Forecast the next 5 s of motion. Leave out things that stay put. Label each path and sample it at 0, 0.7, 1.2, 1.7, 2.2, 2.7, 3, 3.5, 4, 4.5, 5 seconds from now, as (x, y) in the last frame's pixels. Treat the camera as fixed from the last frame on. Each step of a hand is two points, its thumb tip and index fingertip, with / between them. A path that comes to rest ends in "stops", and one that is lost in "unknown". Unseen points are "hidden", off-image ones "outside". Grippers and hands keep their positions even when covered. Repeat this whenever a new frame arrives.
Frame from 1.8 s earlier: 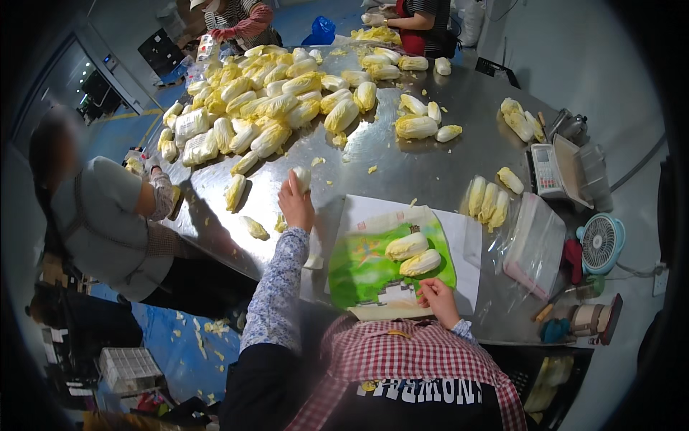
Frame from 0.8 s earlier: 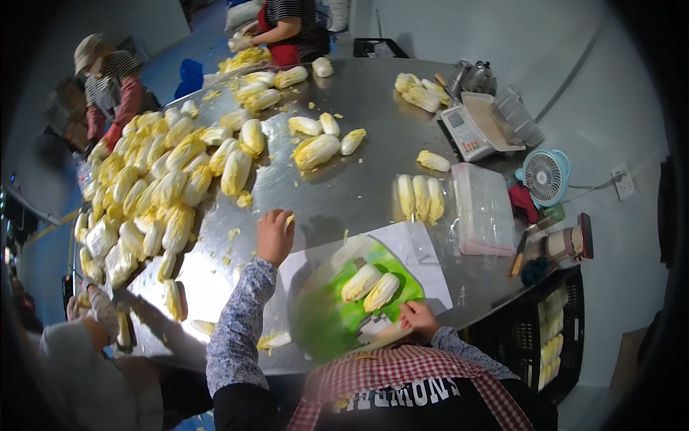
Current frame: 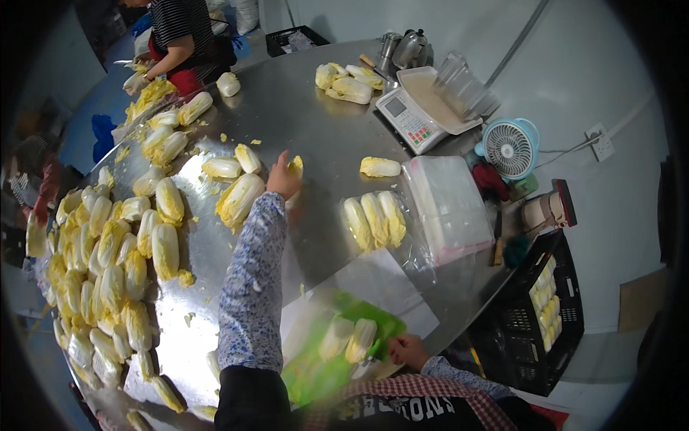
small baby cabbage: (295, 170) (294, 316) (336, 339) (337, 334) (340, 324) (347, 321) (347, 322) (347, 323) hidden hidden hidden
yellow-white baby cabbage: (336, 337) (336, 337) (347, 335) (350, 339) (349, 332) (357, 325) (358, 324) (357, 325) hidden hidden hidden
green printed plastic sheet: (336, 347) (329, 342) (326, 336) (326, 336) (326, 336) (326, 336) (326, 336) (327, 335) (314, 326) (321, 328) (330, 330)
left hand: (298, 178)/(285, 154) (289, 323)/(274, 312) (345, 346)/(336, 335) (338, 333)/(323, 320) (339, 331)/(334, 309) (355, 334)/(350, 312) (364, 345)/(352, 314) (368, 348)/(352, 315) (328, 318)/(324, 293) (312, 297)/(299, 285) (334, 317)/(328, 312)
right hand: (390, 341)/(392, 352) (374, 330)/(377, 317) (369, 334)/(365, 313) (378, 340)/(372, 324) (377, 339)/(369, 324) (377, 341)/(371, 324) (375, 337)/(376, 317) (397, 344)/(381, 342) (358, 327)/(341, 315) (360, 325)/(345, 314) (362, 322)/(354, 312)

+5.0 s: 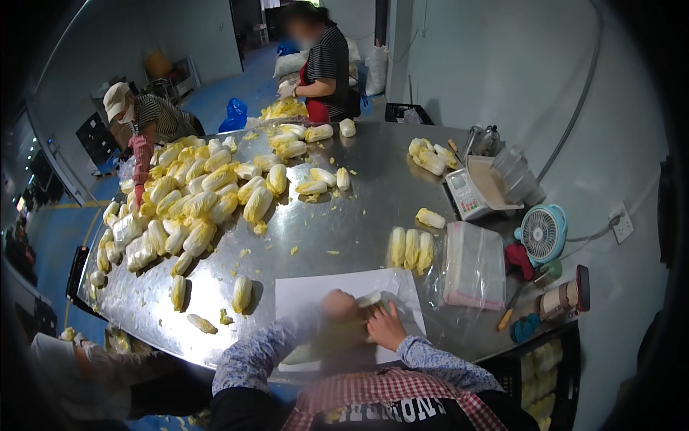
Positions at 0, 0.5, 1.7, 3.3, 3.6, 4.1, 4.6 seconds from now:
green printed plastic sheet: (339, 329) (349, 330) (337, 331) (331, 357) (321, 345) (319, 334) (312, 326)
clear plastic bag: hidden hidden (447, 335) (379, 313) (364, 304) (340, 303) (334, 282)
left hand: (349, 310)/(347, 305) (369, 346)/(365, 306) (355, 345)/(372, 330) (345, 379)/(364, 357) (339, 362)/(345, 339) (343, 345)/(342, 324) (337, 337)/(329, 316)
right hand: (368, 325)/(366, 314) (368, 327)/(368, 318) (441, 322)/(445, 320) (376, 340)/(367, 326) (375, 336)/(363, 324) (350, 322)/(341, 310) (334, 313)/(327, 309)

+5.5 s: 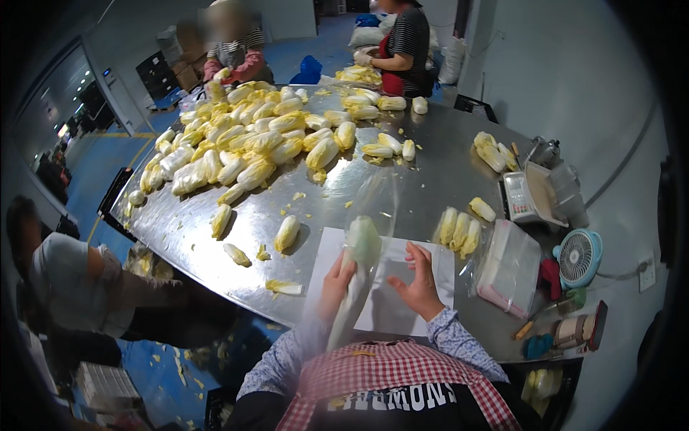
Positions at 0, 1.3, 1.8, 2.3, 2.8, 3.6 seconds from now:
green printed plastic sheet: (356, 272) (365, 266) (377, 275) (342, 302) (413, 299) (382, 191)
clear plastic bag: (371, 215) (364, 253) (381, 265) (366, 289) (392, 310) (389, 302)
left hand: (353, 262)/(353, 247) (359, 245)/(366, 236) (392, 252)/(390, 236) (390, 301)/(398, 297) (423, 289)/(407, 275) (345, 124)/(349, 113)
right hand: (388, 275)/(404, 244) (359, 313)/(353, 303) (350, 325)/(350, 319) (393, 304)/(389, 256) (404, 299)/(408, 284) (405, 293)/(398, 290)

